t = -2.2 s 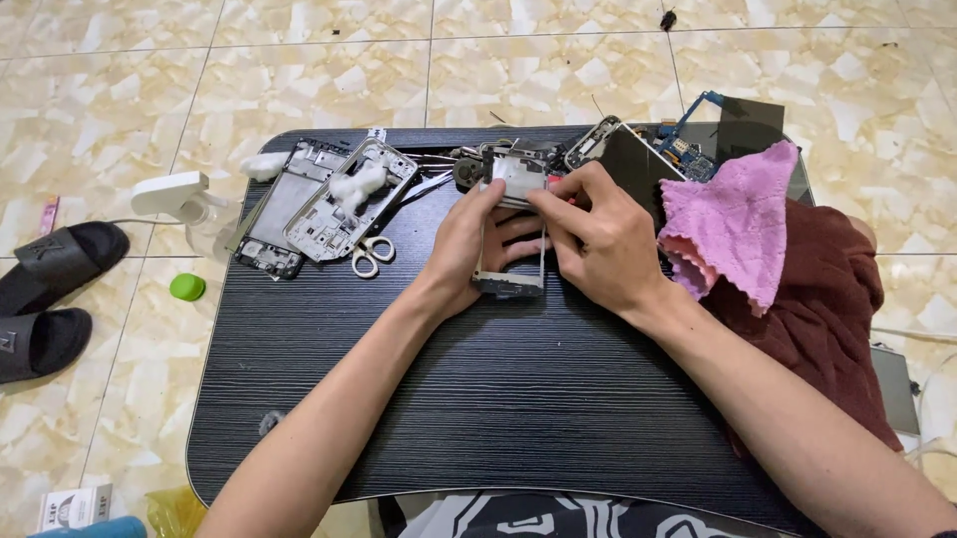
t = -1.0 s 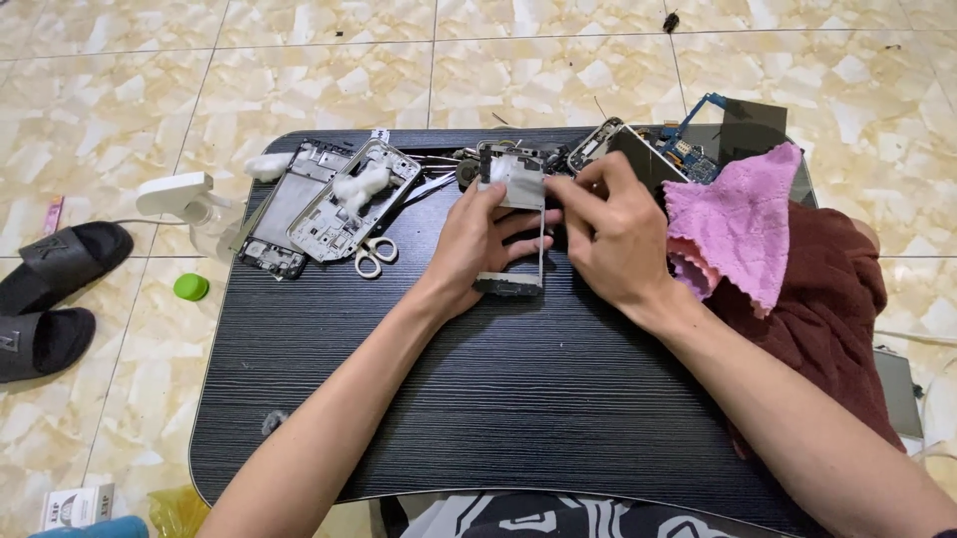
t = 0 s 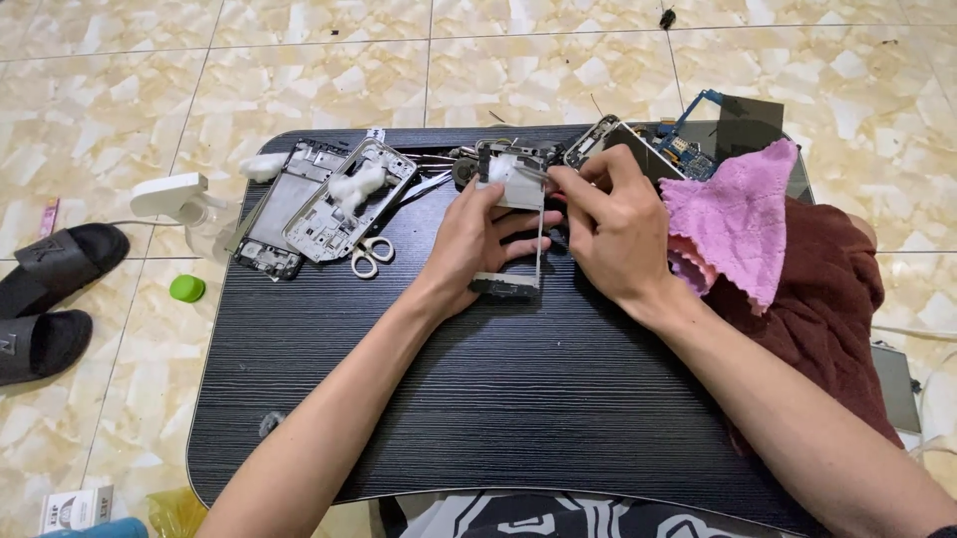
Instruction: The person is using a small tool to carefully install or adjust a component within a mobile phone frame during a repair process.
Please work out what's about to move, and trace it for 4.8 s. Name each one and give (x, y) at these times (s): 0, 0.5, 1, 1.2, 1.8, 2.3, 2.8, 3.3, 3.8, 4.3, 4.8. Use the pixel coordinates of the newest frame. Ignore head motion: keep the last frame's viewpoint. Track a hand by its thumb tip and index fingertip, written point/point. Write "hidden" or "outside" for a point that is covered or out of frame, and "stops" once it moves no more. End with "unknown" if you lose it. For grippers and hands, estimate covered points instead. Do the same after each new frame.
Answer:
small thin metal tool: (544, 176) (539, 176) (546, 172) (542, 174) (544, 175) (536, 181) (534, 180) (534, 181) (532, 187) stops
right hand: (576, 184)/(552, 175) (574, 188)/(549, 177) (578, 184)/(554, 173) (574, 186)/(551, 177) (572, 187)/(556, 174) (558, 189)/(550, 177) (571, 196)/(535, 177) (575, 195)/(539, 183) (569, 200)/(533, 183) stops

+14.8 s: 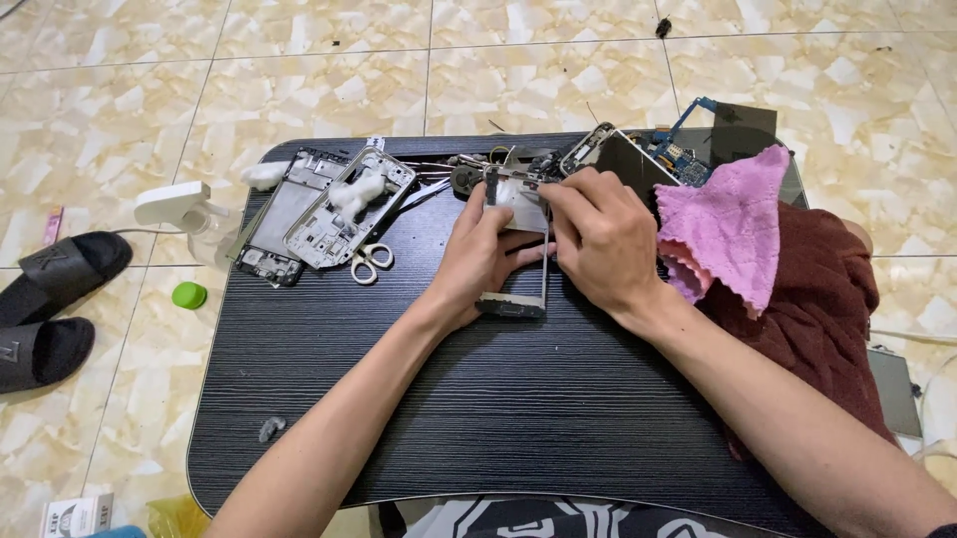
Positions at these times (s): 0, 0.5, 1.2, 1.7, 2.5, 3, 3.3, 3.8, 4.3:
left hand: (506, 214)/(520, 184) (508, 214)/(515, 181) (509, 213)/(518, 180) (507, 213)/(519, 184) (506, 215)/(510, 181) (508, 213)/(510, 174) (510, 213)/(514, 176) (507, 214)/(516, 180) (507, 214)/(501, 179)

